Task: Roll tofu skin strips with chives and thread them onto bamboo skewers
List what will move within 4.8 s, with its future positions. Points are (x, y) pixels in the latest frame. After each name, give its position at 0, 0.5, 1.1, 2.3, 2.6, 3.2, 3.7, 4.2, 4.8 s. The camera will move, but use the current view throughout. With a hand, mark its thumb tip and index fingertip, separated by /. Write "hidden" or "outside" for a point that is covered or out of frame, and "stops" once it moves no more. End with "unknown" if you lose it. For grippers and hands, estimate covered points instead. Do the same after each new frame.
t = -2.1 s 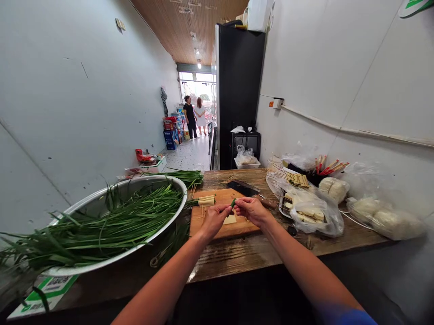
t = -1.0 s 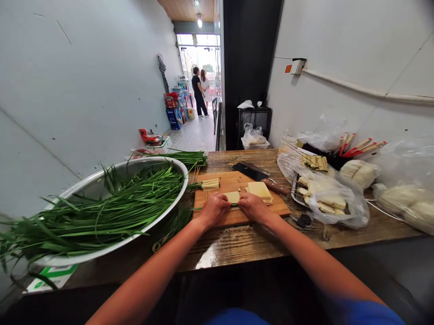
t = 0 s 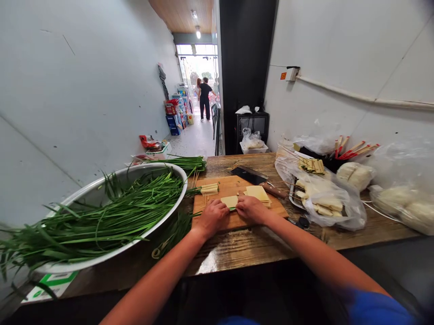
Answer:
left hand: (230, 214)/(228, 215) (227, 210)/(228, 214) (227, 210)/(227, 212) (227, 209)/(228, 209) (227, 210)/(228, 213) (227, 211)/(226, 215) (226, 214)/(226, 215) (227, 211)/(228, 214) (225, 206)/(226, 209)

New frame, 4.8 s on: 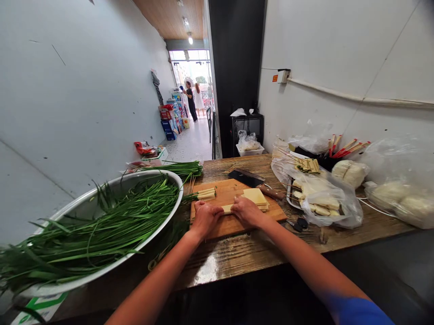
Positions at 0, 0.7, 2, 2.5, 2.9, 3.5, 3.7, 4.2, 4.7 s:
tofu skin sheet: (227, 209) (228, 207) (227, 205) (225, 207) (207, 167) (213, 184) (223, 197) (226, 203) (226, 204)
bamboo skewer with tofu chive rolls: (206, 193) (206, 193) (206, 193) (206, 193) (205, 196) (231, 217) (243, 227) (232, 221) (232, 220)
left hand: (222, 211)/(224, 215) (223, 210)/(224, 215) (223, 205)/(225, 206) (221, 208)/(223, 212) (203, 179)/(201, 173) (204, 191)/(208, 188) (215, 201)/(217, 201) (218, 207)/(219, 205) (218, 207)/(219, 207)
right hand: (233, 211)/(236, 215) (234, 210)/(235, 211) (233, 204)/(235, 205) (230, 212)/(230, 212) (201, 229)/(206, 224) (248, 252)/(239, 247) (264, 277)/(253, 260) (248, 261)/(240, 247) (246, 260)/(238, 248)

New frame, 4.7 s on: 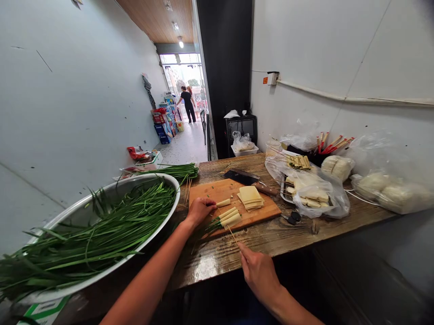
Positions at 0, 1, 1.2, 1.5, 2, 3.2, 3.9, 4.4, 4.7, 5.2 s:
bamboo skewer with tofu chive rolls: (229, 218) (228, 217) (227, 216) (226, 214) (224, 209) (220, 200) (217, 208) stops
left hand: (215, 207)/(216, 207) (215, 207)/(217, 206) (215, 207)/(217, 206) (215, 207)/(217, 206) (214, 206)/(217, 206) (217, 204)/(221, 196) outside/(121, 324) (144, 317)/(161, 294) (144, 311)/(159, 289) (144, 310)/(161, 287)
right hand: (244, 255)/(236, 244) (241, 254)/(234, 245) (240, 253)/(233, 244) (239, 248)/(233, 242) (234, 240)/(230, 235) (223, 241)/(223, 227) (179, 284)/(182, 287) (172, 278)/(175, 276) (180, 270)/(179, 272) (189, 281)/(191, 284)

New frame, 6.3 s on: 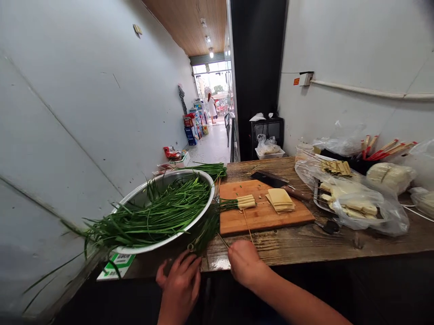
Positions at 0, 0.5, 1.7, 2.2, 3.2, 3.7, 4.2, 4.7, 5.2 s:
tofu skin sheet: (245, 198) (245, 198) (252, 193) stops
bamboo skewer: (224, 240) (298, 258) (272, 226) (271, 226) (265, 225) (264, 225) stops
left hand: (195, 269)/(203, 259) (242, 210)/(247, 203) (248, 201)/(253, 199) (253, 201)/(253, 203) (252, 200)/(255, 196) (251, 200)/(254, 197) (251, 200)/(251, 189) (250, 200)/(252, 191) (250, 199)/(252, 192)
right hand: (239, 266)/(236, 270) (327, 304)/(335, 309) (288, 264)/(280, 246) (287, 262)/(280, 246) (282, 265)/(274, 244) unknown

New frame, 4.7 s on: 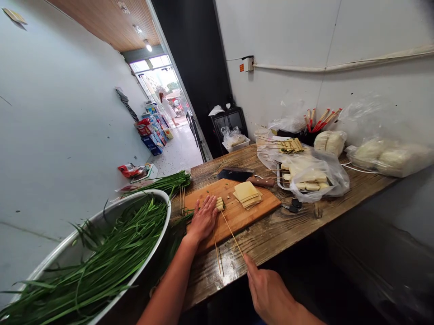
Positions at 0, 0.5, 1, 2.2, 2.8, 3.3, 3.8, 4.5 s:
bamboo skewer: (233, 235) (232, 236) (231, 235) (225, 229) (223, 229) stops
right hand: (256, 282)/(245, 254) (250, 280)/(242, 255) (250, 279)/(242, 250) (242, 273)/(232, 247) (236, 271)/(228, 245) (234, 266)/(226, 243) (235, 261)/(227, 239) (232, 255)/(224, 237)

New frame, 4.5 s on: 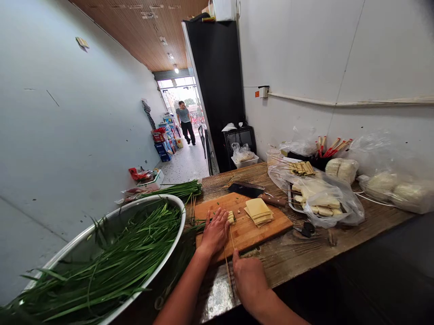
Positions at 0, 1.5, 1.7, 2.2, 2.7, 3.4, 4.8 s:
bamboo skewer: (232, 239) (236, 240) (238, 244) (235, 240) (235, 239) (245, 247) hidden
cleaver with wooden handle: (246, 190) (246, 190) (246, 190) (246, 190) (246, 190) (246, 190) (228, 225)
left hand: (228, 221)/(230, 213) (217, 221)/(218, 211) (234, 223)/(233, 211) (211, 220)/(214, 212) (220, 227)/(230, 217) (218, 229)/(220, 219) (216, 235)/(219, 239)
right hand: (244, 271)/(236, 251) (243, 264)/(242, 258) (246, 260)/(241, 254) (236, 264)/(241, 267) (237, 260)/(237, 271) (263, 208)/(264, 211) (239, 246)/(234, 233)

